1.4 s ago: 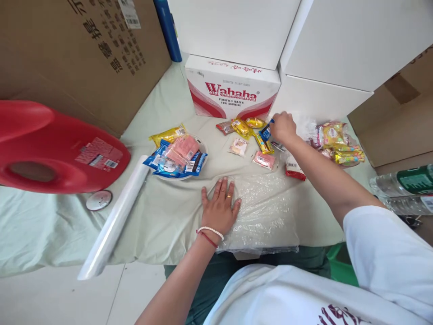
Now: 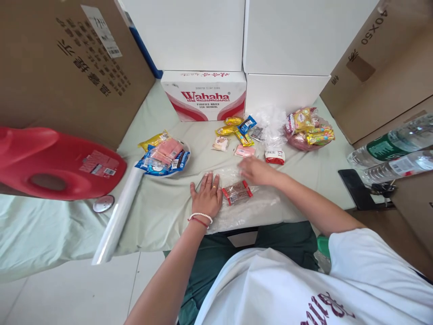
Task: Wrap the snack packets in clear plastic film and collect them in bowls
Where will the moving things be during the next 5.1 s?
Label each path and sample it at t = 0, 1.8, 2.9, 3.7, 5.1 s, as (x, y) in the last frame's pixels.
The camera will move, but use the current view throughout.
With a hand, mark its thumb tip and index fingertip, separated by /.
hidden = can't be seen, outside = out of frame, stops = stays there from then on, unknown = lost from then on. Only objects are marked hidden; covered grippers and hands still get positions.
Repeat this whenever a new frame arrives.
blue snack packet: (248, 125) (252, 130) (231, 194) (238, 192) (237, 193)
clear plastic film sheet: (249, 200) (249, 200) (249, 200) (238, 195) (228, 193)
left hand: (219, 188)/(218, 175) (221, 188)/(219, 175) (220, 186)/(220, 174) (209, 214)/(215, 212) (196, 186)/(199, 189)
right hand: (241, 172)/(237, 167) (250, 137)/(253, 128) (234, 198)/(227, 184) (262, 201)/(255, 201) (234, 182)/(233, 186)

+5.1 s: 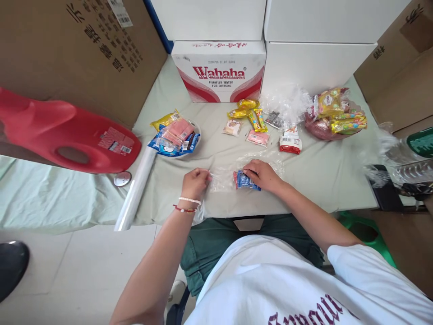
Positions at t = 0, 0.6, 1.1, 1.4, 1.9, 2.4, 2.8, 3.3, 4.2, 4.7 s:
clear plastic film sheet: (237, 181) (258, 169) (255, 168) (252, 168) (248, 172) (248, 172) (239, 175) (247, 181) (263, 182) (238, 178)
clear plastic film sheet: (378, 167) (377, 153) (354, 148) (301, 81) (301, 96) stops
left hand: (206, 170)/(209, 174) (243, 178)/(244, 172) (244, 179)/(245, 172) (244, 180)/(246, 172) (245, 181)/(247, 172) (245, 179)/(245, 173) (246, 181)/(245, 176) (227, 184)/(226, 181) (256, 192)/(259, 182) (248, 196)/(252, 191)
right hand: (245, 170)/(243, 174) (349, 151)/(354, 140) (364, 139)/(360, 140) (313, 63)/(310, 73) (292, 69)/(303, 72) (245, 162)/(242, 153) (247, 171)/(245, 173) (249, 187)/(238, 182) (275, 178)/(271, 170) (240, 172)/(238, 173)

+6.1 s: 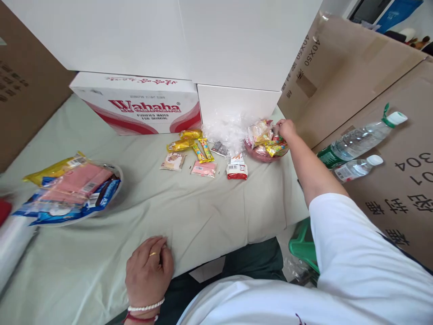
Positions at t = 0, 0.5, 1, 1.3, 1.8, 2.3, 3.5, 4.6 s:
clear plastic film sheet: (237, 125) (237, 125) (241, 170) (223, 232) (216, 224) (195, 228) (193, 232) (193, 232)
pink snack packet: (203, 169) (203, 169) (203, 169) (203, 169) (203, 169) (203, 169) (203, 169) (183, 231)
left hand: (164, 245)/(168, 240) (164, 246)/(168, 241) (169, 250)/(180, 245) (208, 229)/(207, 222) (190, 225)/(194, 229) (160, 228)/(165, 232) (169, 238)/(168, 224) (181, 244)/(172, 220)
right hand: (278, 126)/(277, 125) (260, 120)/(261, 115) (240, 189)/(238, 189) (213, 259)/(202, 260) (210, 263)/(199, 256) (201, 223)/(207, 223) (224, 177)/(224, 174) (188, 243)/(182, 226)

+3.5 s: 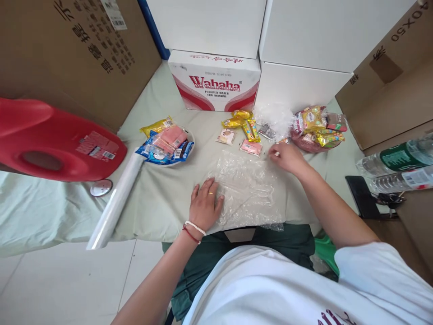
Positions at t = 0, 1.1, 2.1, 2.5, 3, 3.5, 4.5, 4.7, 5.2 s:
pink snack packet: (251, 148) (233, 193) (240, 189) (240, 189) (240, 189) hidden hidden hidden hidden
long white snack packet: (281, 150) (281, 150) (278, 153) (291, 149) (251, 176) (232, 186) (233, 185) (240, 188) (243, 187)
left hand: (221, 197)/(219, 187) (229, 204)/(222, 184) (225, 201)/(220, 183) (225, 201)/(221, 183) (225, 200)/(220, 182) (229, 203)/(219, 182) (227, 202)/(218, 182) (211, 205)/(215, 186) (216, 202)/(217, 195)
right hand: (270, 158)/(269, 155) (236, 204)/(231, 190) (275, 144)/(281, 146) (291, 150)/(298, 154) (269, 189)/(272, 195) (236, 198)/(238, 183) (235, 196)/(234, 177) (249, 217)/(245, 195) (268, 200)/(262, 202)

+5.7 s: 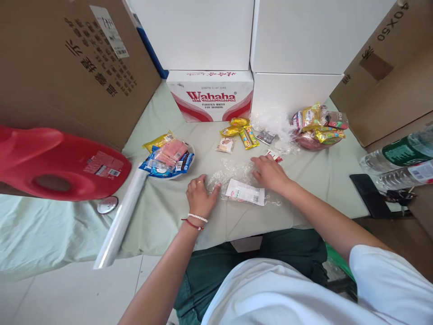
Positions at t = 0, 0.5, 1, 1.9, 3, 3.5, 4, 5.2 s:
clear plastic film sheet: (242, 183) (235, 190) (267, 194) (231, 188) (298, 191) (332, 121) hidden (330, 123)
pink snack packet: hidden hidden hidden hidden (297, 191) hidden hidden (330, 123)
long white snack packet: (245, 192) (233, 190) (248, 188) (229, 187) hidden hidden hidden hidden
clear plastic film sheet: hidden hidden hidden hidden hidden hidden (284, 135) (261, 200)
left hand: (218, 184)/(206, 175) (219, 185)/(217, 182) (243, 189)/(245, 191) (245, 209)/(248, 202) (269, 207)/(263, 200) (235, 219)/(236, 215) (233, 222)/(238, 217) (259, 203)/(249, 198)
right hand: (253, 172)/(252, 163) (242, 192)/(231, 190) (248, 209)/(240, 206) (231, 185)/(232, 183) (299, 186)/(292, 182) (321, 116)/(320, 114) (307, 125)/(302, 123) (279, 204)/(275, 203)

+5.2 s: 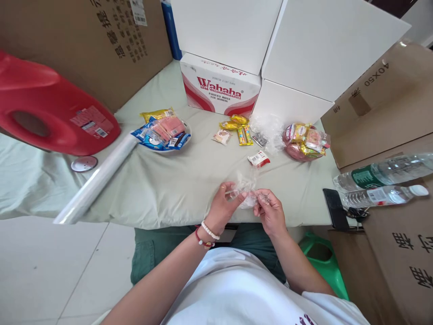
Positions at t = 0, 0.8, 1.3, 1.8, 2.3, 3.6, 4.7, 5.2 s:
clear plastic film sheet: (244, 190) (250, 199) (251, 202) (234, 182) (236, 178) (233, 192) (234, 198) (228, 197)
left hand: (241, 191)/(232, 187) (225, 222)/(221, 225) (244, 194)/(242, 194) (214, 170)/(207, 175) (219, 180)/(220, 163) (213, 176)/(206, 176) (213, 192)/(214, 179) (209, 195)/(206, 176)
right hand: (259, 195)/(256, 195) (254, 203)/(257, 192) (250, 200)/(251, 198) (254, 192)/(252, 193) (257, 187)/(253, 187) (264, 188)/(260, 192) (270, 194)/(267, 192) (261, 188)/(257, 185)

